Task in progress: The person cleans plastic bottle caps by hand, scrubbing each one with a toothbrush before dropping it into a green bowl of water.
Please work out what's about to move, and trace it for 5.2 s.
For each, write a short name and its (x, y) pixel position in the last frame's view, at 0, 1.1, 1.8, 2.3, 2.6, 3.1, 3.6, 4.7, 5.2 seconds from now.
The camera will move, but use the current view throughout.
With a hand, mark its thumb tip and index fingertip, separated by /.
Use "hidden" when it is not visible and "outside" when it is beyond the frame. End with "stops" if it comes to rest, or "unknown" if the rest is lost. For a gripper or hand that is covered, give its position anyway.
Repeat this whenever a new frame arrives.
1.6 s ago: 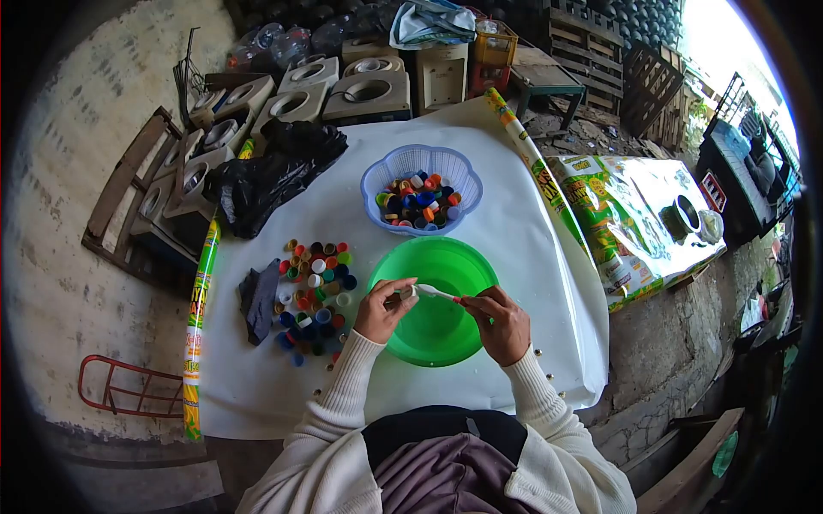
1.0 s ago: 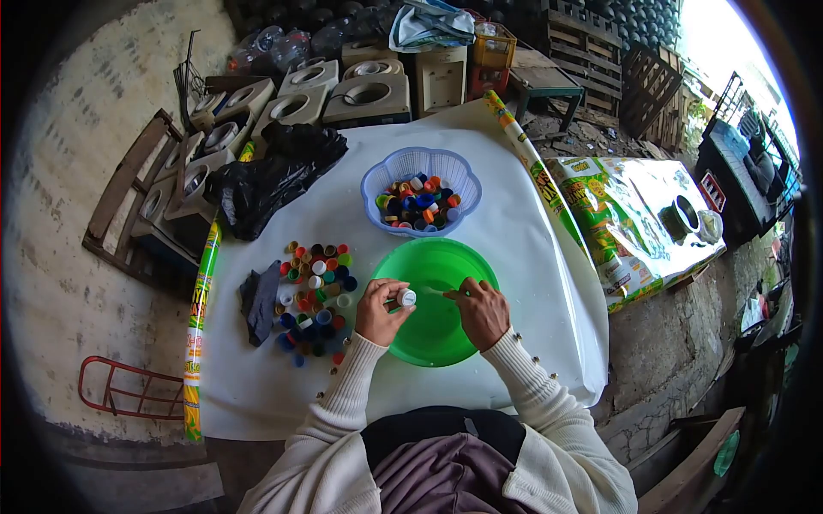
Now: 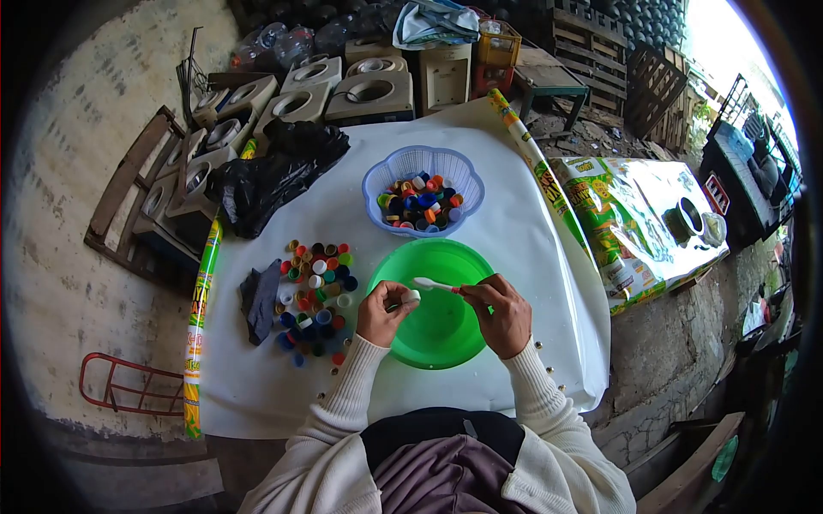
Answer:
left hand: (414, 302)/(406, 290) (416, 302)/(409, 290) (412, 298)/(409, 287) (406, 297)/(405, 286) (413, 297)/(411, 286) (407, 297)/(405, 288) (409, 296)/(408, 286) (401, 293)/(401, 284) (397, 292)/(396, 281)

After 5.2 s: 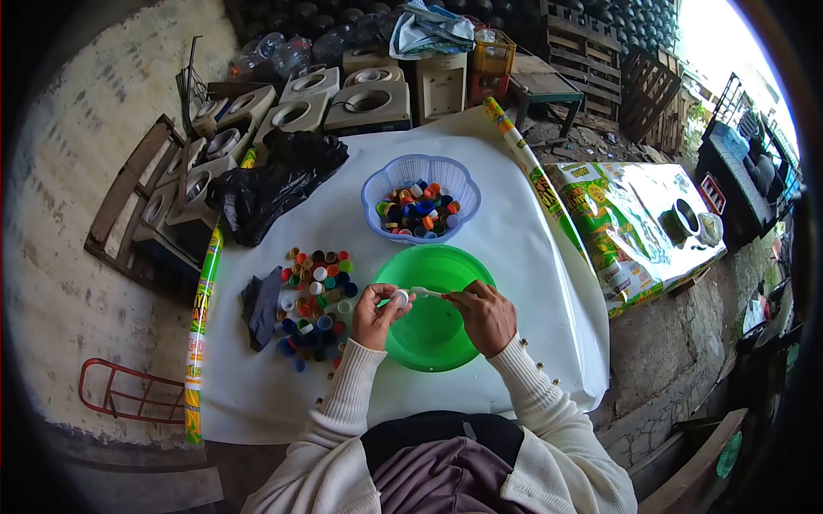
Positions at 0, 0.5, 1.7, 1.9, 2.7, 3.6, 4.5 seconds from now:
left hand: (397, 297)/(396, 286) (405, 304)/(401, 282) (405, 308)/(402, 285) (404, 309)/(401, 286) (408, 310)/(407, 286) (396, 283)/(409, 283) (401, 281)/(409, 289)

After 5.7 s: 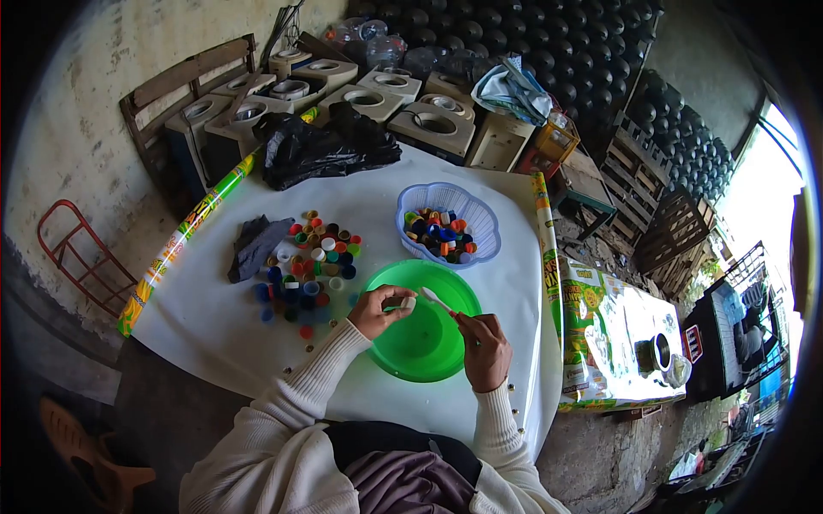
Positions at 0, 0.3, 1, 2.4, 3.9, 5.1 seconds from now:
white and red toothbrush: (447, 308) (447, 310) (438, 311) (447, 306) (445, 324) (446, 337)
white bottle cap: (408, 303) (408, 302) (401, 300) (403, 294) (406, 299) (411, 229)
left hand: (409, 311)/(412, 295) (410, 310)/(412, 294) (405, 312)/(404, 294) (400, 288)/(405, 289) (408, 311)/(410, 296) (328, 266)/(328, 253)
right hand: (459, 326)/(459, 316) (457, 328)/(458, 318) (450, 323)/(448, 315) (462, 317)/(459, 311) (462, 340)/(462, 329) (462, 352)/(461, 342)

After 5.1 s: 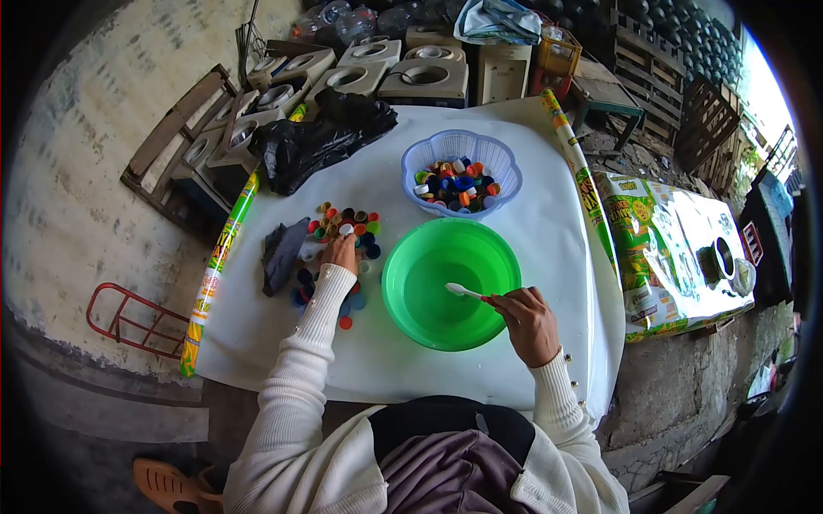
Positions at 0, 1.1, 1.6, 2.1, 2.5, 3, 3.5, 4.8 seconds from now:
white and red toothbrush: (478, 296) (471, 277) (475, 273) (466, 266) (475, 272) (469, 267) (467, 271) (460, 260)
gold bottle cap: hidden (444, 265) (431, 259) (433, 265) (428, 260) (435, 262) (434, 267) (427, 267)
left hand: (355, 251)/(351, 238) (432, 259)/(444, 260) (434, 262)/(430, 251) (440, 272)/(434, 257) (433, 266)/(427, 251) (426, 257)/(437, 257) (429, 260)/(437, 260) (429, 274)/(424, 260)
right hand: (498, 308)/(495, 297) (488, 285)/(486, 276) (485, 278)/(485, 274) (481, 273)/(481, 267) (485, 276)/(481, 273) (486, 275)/(485, 268) (482, 280)/(481, 272) (474, 273)/(474, 267)

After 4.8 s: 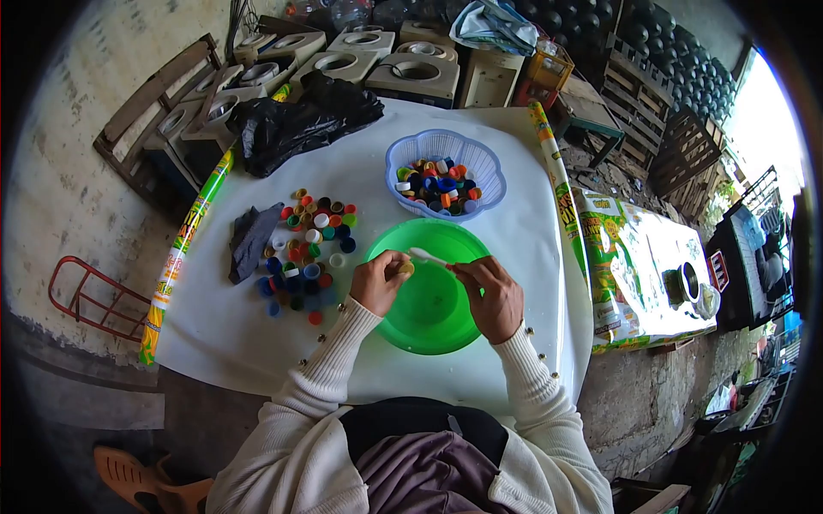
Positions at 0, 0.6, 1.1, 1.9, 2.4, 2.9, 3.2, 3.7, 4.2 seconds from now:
white and red toothbrush: (444, 263) (445, 279) (447, 264) (445, 277) (457, 271) (447, 281) (451, 282) (445, 281) (447, 291)
left hand: (407, 274)/(403, 259) (412, 274)/(409, 256) (414, 272)/(409, 256) (409, 253)/(423, 260) (418, 282)/(418, 262) (410, 280)/(407, 263) (413, 284)/(410, 268) stops
right hand: (457, 278)/(457, 272) (457, 279)/(452, 274) (462, 277)/(461, 270) (459, 293)/(459, 284) (470, 287)/(470, 277) (458, 291)/(454, 285) (460, 299)/(461, 291) (456, 293)/(455, 288) (456, 304)/(458, 297)

